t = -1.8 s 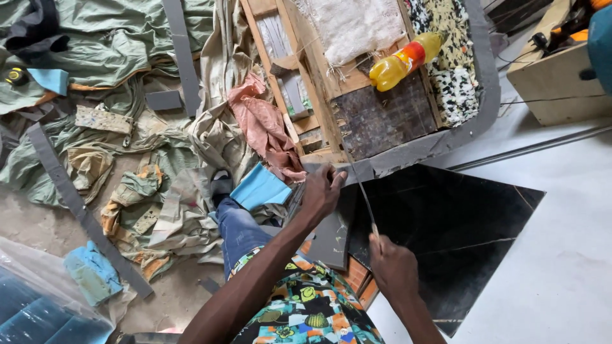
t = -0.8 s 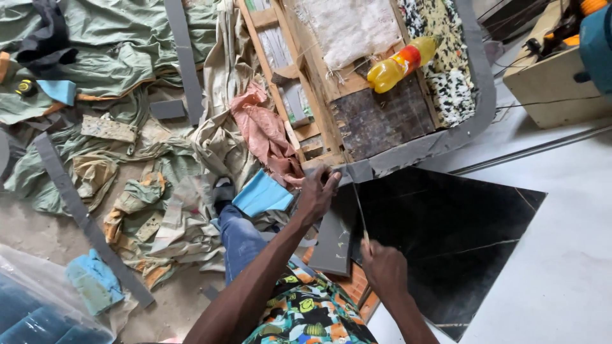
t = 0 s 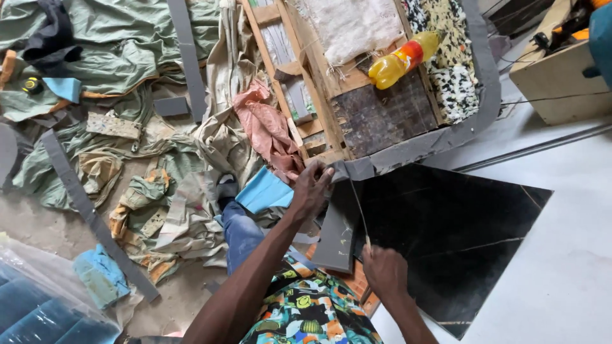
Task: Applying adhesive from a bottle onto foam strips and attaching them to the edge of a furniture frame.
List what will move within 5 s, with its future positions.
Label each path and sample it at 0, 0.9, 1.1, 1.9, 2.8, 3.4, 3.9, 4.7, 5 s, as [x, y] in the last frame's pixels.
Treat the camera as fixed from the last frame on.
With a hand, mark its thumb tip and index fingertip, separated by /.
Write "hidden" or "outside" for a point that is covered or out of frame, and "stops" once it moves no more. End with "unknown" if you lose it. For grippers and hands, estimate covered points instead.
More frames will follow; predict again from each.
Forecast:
long blade knife with wrapped handle: [361, 214] [355, 197] [356, 205] [348, 193] [362, 260] [425, 136] [426, 126] [432, 159] [422, 148]
short grey foam strip offcut: hidden [325, 171] [325, 172] [314, 172] [290, 160] [205, 81] stops
left hand: [334, 169]/[329, 180] [322, 173]/[319, 179] [318, 172]/[315, 177] [300, 172]/[299, 177] [273, 161]/[272, 167] [382, 173]/[360, 189] [375, 169]/[365, 186] [371, 162]/[351, 179] [374, 153]/[353, 174]
right hand: [366, 247]/[372, 260] [359, 227]/[364, 240] [358, 236]/[363, 250] [352, 221]/[355, 234] [367, 275]/[369, 281] [403, 166]/[400, 180] [396, 162]/[397, 175] [403, 187]/[395, 210] [408, 168]/[397, 188]

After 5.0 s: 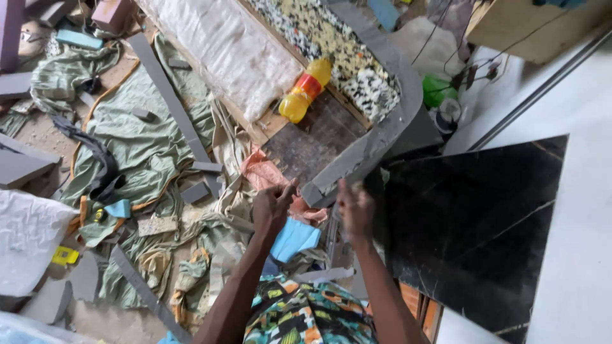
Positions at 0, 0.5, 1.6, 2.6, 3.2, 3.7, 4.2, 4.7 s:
long blade knife with wrapped handle: [345, 158] [359, 148] [420, 102] [413, 124] [394, 142] [387, 147] [372, 158] [364, 162]
thin grey foam trimming: hidden hidden hidden hidden hidden hidden [390, 124] [380, 132]
left hand: [298, 180]/[291, 204] [290, 144]/[294, 139] [386, 108]/[374, 111] [391, 107]/[378, 115] [413, 113]/[405, 111] [401, 121]/[394, 121] [398, 105]/[386, 108] [372, 157]/[362, 152]
right hand: [340, 180]/[340, 201] [350, 163]/[342, 183] [411, 134]/[391, 143] [401, 150]/[386, 166] [383, 163]/[367, 177] [382, 159]/[373, 163] [358, 172]/[346, 180] [358, 173]/[350, 175]

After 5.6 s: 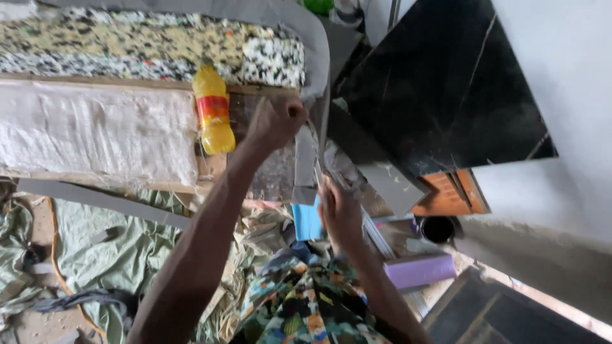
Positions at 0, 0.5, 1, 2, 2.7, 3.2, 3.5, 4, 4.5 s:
long blade knife with wrapped handle: [318, 164] [310, 185] [314, 164] [319, 187] [324, 191] [353, 185] [369, 157] [325, 24] outside
thin grey foam trimming: [309, 126] [299, 138] [301, 134] [305, 129] [303, 124] [288, 117] [308, 138] hidden hidden
left hand: [300, 112]/[288, 123] [289, 103]/[280, 117] [293, 101]/[286, 118] [295, 121]/[296, 125] [296, 116]/[289, 124] [295, 96]/[297, 101] [305, 115]/[299, 122] [302, 56]/[281, 66] [294, 11]/[293, 27]
right hand: [318, 191]/[314, 197] [315, 213]/[312, 214] [320, 184]/[315, 185] [324, 209]/[321, 217] [336, 210]/[346, 226] [374, 220]/[369, 235] [375, 196]/[366, 200] [340, 43]/[343, 53] [336, 4]/[331, 14]

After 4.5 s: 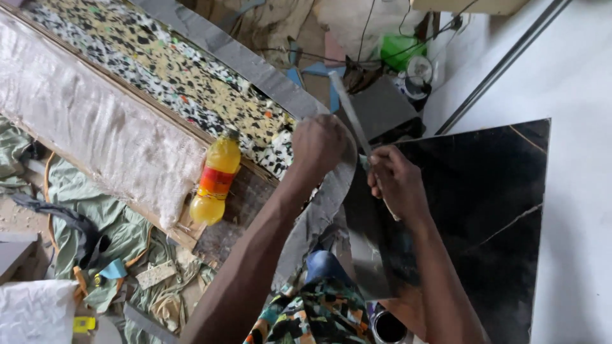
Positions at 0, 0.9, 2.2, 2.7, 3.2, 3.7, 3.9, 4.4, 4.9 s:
long blade knife with wrapped handle: [356, 129] [365, 173] [352, 201] [354, 215] [351, 217] [347, 217] [361, 224] [350, 189] [338, 208]
curved grey foam offcut: hidden [346, 140] [328, 153] [329, 156] [325, 162] [314, 163] [305, 155] [292, 151] [349, 171]
left hand: [341, 129]/[333, 141] [335, 127]/[325, 140] [314, 132]/[305, 150] [324, 141]/[308, 160] [325, 167]/[311, 180] [317, 175]/[306, 192] [308, 179]/[313, 182] [294, 171]/[283, 185] [331, 221]/[313, 207]
right hand: [377, 158]/[370, 160] [372, 178]/[369, 186] [365, 227]/[365, 233] [368, 246]/[369, 250] [362, 241]/[362, 244] [357, 251]/[354, 257] [369, 262]/[365, 262] [360, 228]/[357, 222] [340, 233]/[338, 233]

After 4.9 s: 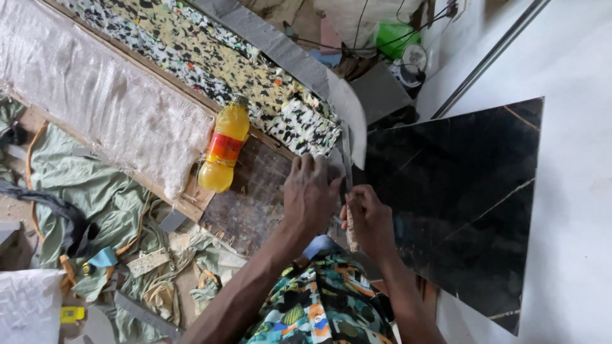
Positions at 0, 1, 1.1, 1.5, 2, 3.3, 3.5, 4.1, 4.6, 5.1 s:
long blade knife with wrapped handle: [348, 172] [325, 197] [316, 213] [309, 222] [341, 214] [345, 108] [337, 89] [343, 108] [362, 111] [349, 76]
grey foam sliver: [336, 167] [313, 199] [310, 201] [296, 216] [242, 232] hidden hidden hidden hidden hidden
curved grey foam offcut: [352, 119] [352, 119] [352, 119] [352, 119] [352, 119] [333, 101] [330, 103] [323, 105] [274, 94] [243, 82]
left hand: [341, 184]/[324, 170] [321, 174]/[321, 171] [318, 173]/[320, 169] [311, 178]/[310, 174] [215, 237]/[215, 226] [320, 94]/[323, 83] [315, 93]/[319, 81] [315, 105]/[312, 91] [266, 91]/[259, 49] [330, 74]/[325, 84]
right hand: [350, 195]/[347, 197] [324, 228]/[321, 223] [318, 235]/[313, 236] [302, 242]/[305, 248] [318, 254]/[317, 250] [348, 144]/[339, 156] [349, 135]/[343, 141] [360, 140]/[356, 152] [377, 152]/[367, 161] [359, 83]/[357, 84]

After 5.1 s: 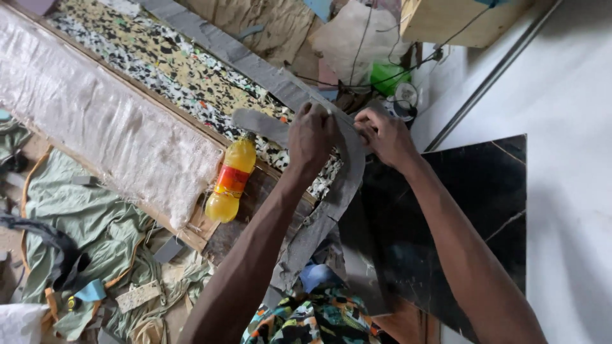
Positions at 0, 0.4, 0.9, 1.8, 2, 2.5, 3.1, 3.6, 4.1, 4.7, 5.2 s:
long blade knife with wrapped handle: [346, 117] [357, 130] [353, 135] [346, 159] [351, 165] [346, 177] [343, 203] [341, 206] [338, 211] [333, 208] [319, 233]
small angular grey foam scrap: hidden hidden hidden [314, 124] [317, 123] [294, 139] [162, 131] stops
left hand: [329, 114]/[324, 123] [321, 111]/[318, 120] [322, 114]/[319, 120] [318, 117]/[313, 118] [318, 122]/[314, 122] [296, 123]/[297, 123] [297, 151]/[295, 141] [342, 166]/[334, 174] [326, 160]/[323, 166] [315, 163]/[316, 170] [303, 162]/[306, 165]
right hand: [355, 123]/[354, 123] [367, 138]/[370, 136] [365, 149]/[370, 148] [366, 179]/[367, 182] [371, 186]/[370, 189] [363, 198]/[362, 202] [350, 225]/[350, 238] [347, 237]/[345, 247] [338, 235]/[335, 253] [327, 228]/[326, 244] [319, 248]/[317, 262]

